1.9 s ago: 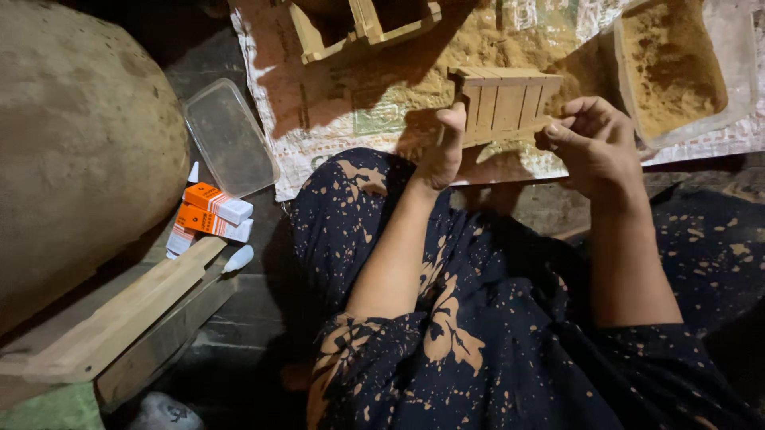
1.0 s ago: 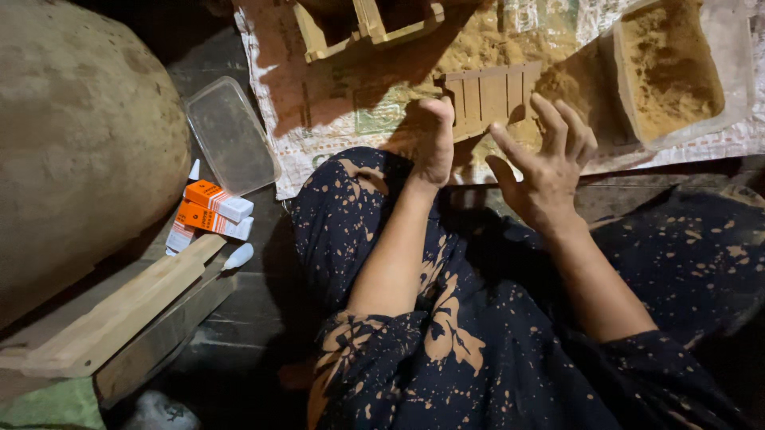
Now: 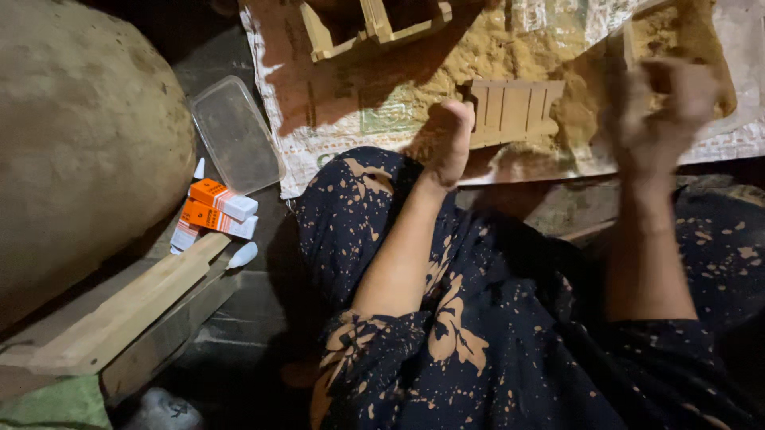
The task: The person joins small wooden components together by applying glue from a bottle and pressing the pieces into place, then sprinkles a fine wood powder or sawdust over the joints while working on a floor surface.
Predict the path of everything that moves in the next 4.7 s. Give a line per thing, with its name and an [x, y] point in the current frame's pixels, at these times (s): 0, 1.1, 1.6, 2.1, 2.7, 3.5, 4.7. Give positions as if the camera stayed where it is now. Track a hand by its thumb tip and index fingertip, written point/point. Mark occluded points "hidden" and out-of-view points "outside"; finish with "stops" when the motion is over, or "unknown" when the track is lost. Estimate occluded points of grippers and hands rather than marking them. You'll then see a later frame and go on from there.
left hand: [459, 105]/[461, 132] [473, 97]/[475, 126] [470, 105]/[473, 131] [460, 99]/[459, 124] [475, 105]/[480, 127] [471, 110]/[469, 114] [454, 112]/[464, 101]
right hand: [630, 69]/[632, 69] [506, 134]/[525, 125] [504, 131]/[536, 122] [662, 102]/[660, 83] [492, 141]/[501, 137] [643, 117]/[665, 125] outside

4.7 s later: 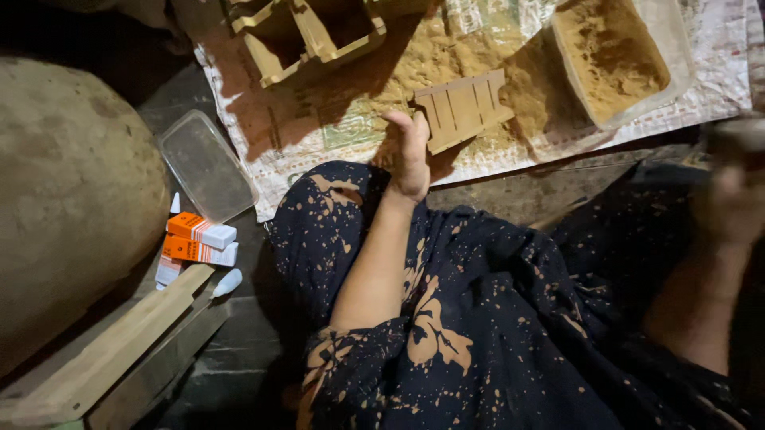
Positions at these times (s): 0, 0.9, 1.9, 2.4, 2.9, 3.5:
small white glue bottle: hidden [476, 177] [469, 179] [476, 177] [484, 173] [499, 167]
left hand: [408, 118]/[418, 107] [404, 102]/[430, 131] [406, 101]/[437, 139] [402, 97]/[437, 139] [402, 88]/[439, 138] [401, 115]/[431, 144]
right hand: [751, 130]/[737, 115] [472, 175]/[476, 167] [466, 180]/[472, 173] [475, 175]/[478, 169] [479, 173]/[488, 166] [495, 163]/[502, 159]

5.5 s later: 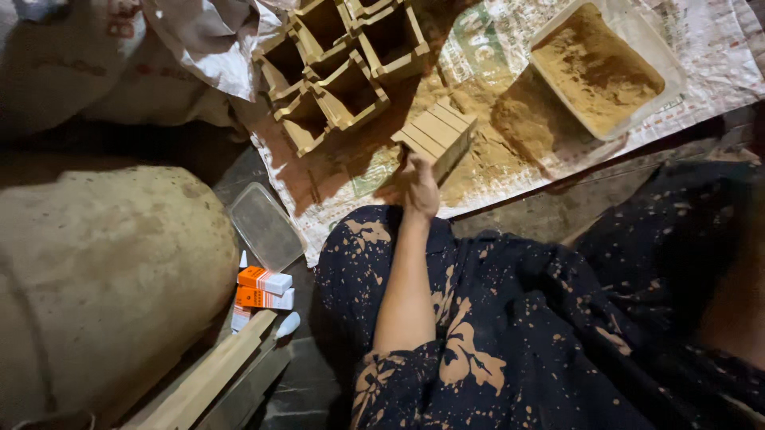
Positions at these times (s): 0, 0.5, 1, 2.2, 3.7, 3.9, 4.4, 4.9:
small slatted wooden box: [436, 136] [460, 125] [466, 126] [430, 143] [441, 143] stops
left hand: [427, 163]/[428, 172] [470, 168]/[454, 177] [470, 167]/[461, 167] [400, 152]/[407, 160] [413, 155]/[437, 169] [408, 154]/[420, 146] [405, 152]/[420, 141] [414, 151]/[423, 147]

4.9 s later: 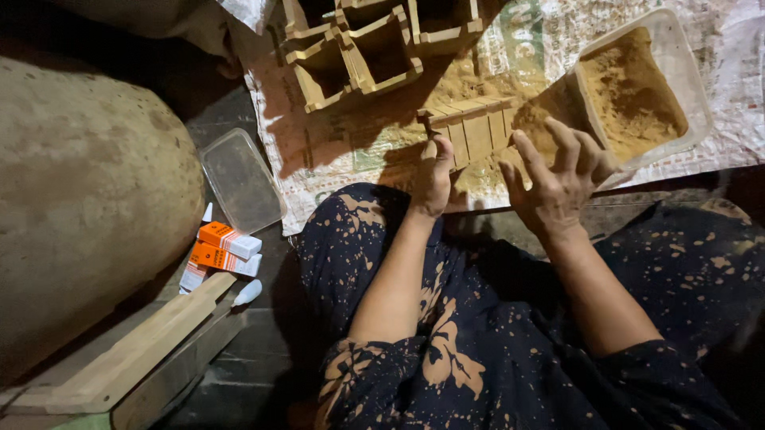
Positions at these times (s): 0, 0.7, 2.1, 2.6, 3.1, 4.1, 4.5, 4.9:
small slatted wooden box: [469, 131] [470, 131] [467, 131] [476, 134] [482, 137] [491, 147] stops
left hand: [443, 135]/[444, 134] [439, 146]/[445, 159] [431, 120]/[430, 120] [434, 134]/[437, 121] [439, 130]/[443, 155] [477, 146]/[481, 160] [468, 146]/[472, 160] [443, 145]/[440, 150]
right hand: [507, 158]/[515, 135] [604, 119]/[603, 120] [483, 161]/[488, 143] [557, 138]/[552, 138] [627, 122]/[621, 121] [467, 176]/[499, 139] [471, 164]/[502, 131] [495, 127]/[523, 109]

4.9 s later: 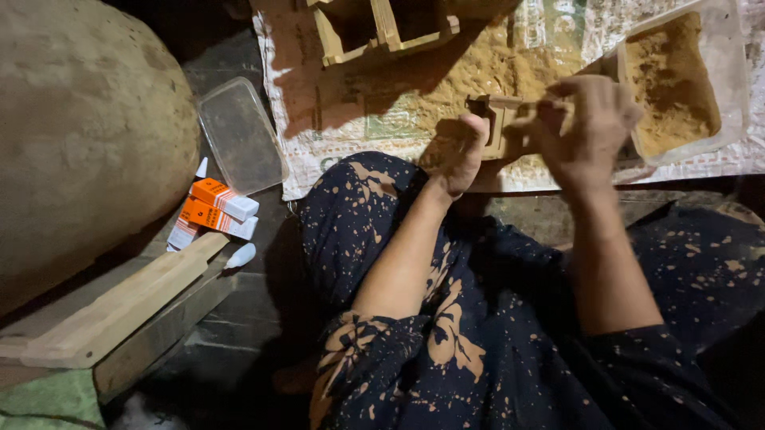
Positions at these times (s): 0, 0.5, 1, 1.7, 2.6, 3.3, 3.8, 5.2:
small slatted wooden box: [514, 127] [514, 123] [515, 120] [514, 126] [511, 122] [513, 119] [504, 112] [506, 109]
left hand: [464, 119]/[459, 124] [466, 112]/[475, 136] [473, 114]/[470, 127] [483, 106]/[470, 145] [472, 110]/[465, 137] [482, 121]/[488, 144] [473, 113]/[482, 126] [447, 109]/[499, 104]
right hand: [522, 106]/[556, 89] [652, 119]/[647, 105] [516, 147]/[521, 145] [495, 154]/[536, 108] [522, 109]/[559, 91] [547, 133]/[570, 112] [498, 157]/[506, 136] [586, 126]/[588, 135]

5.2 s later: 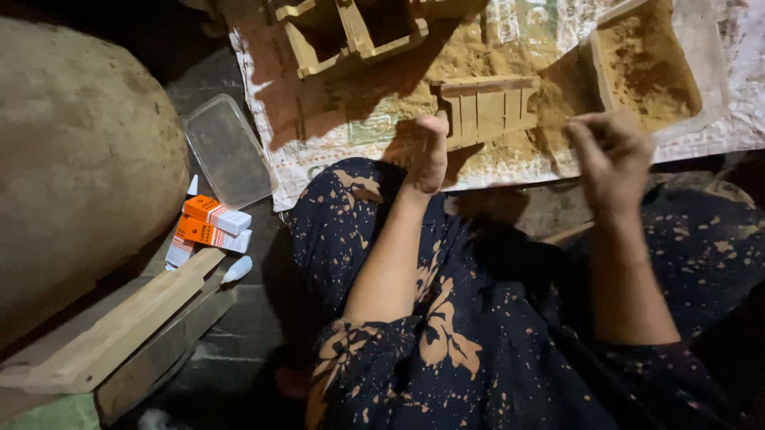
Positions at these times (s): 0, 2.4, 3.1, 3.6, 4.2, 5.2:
small slatted wooden box: [486, 110] [496, 120] [501, 127] [503, 131] [507, 126] [505, 122]
left hand: [427, 114]/[481, 105] [449, 114]/[446, 146] [470, 125]/[476, 149] [462, 129]/[477, 131] [460, 127]/[457, 122] [435, 120]/[503, 103]
right hand: [568, 121]/[571, 130] [653, 116]/[643, 136] [480, 155]/[500, 147] [480, 153]/[510, 140] [574, 123]/[595, 129] outside

